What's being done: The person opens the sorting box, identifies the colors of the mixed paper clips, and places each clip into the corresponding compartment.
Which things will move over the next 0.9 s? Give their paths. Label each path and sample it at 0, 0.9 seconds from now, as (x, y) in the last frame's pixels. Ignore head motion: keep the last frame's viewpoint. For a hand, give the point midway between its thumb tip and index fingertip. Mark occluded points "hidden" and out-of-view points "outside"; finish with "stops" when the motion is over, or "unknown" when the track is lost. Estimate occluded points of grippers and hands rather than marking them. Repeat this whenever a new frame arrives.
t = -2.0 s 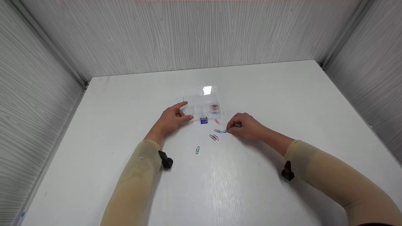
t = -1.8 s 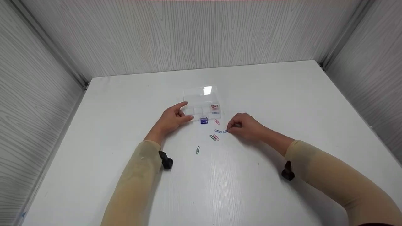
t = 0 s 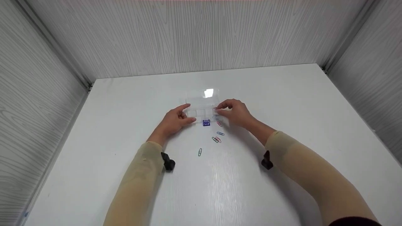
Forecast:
right hand: (215, 108) (221, 126)

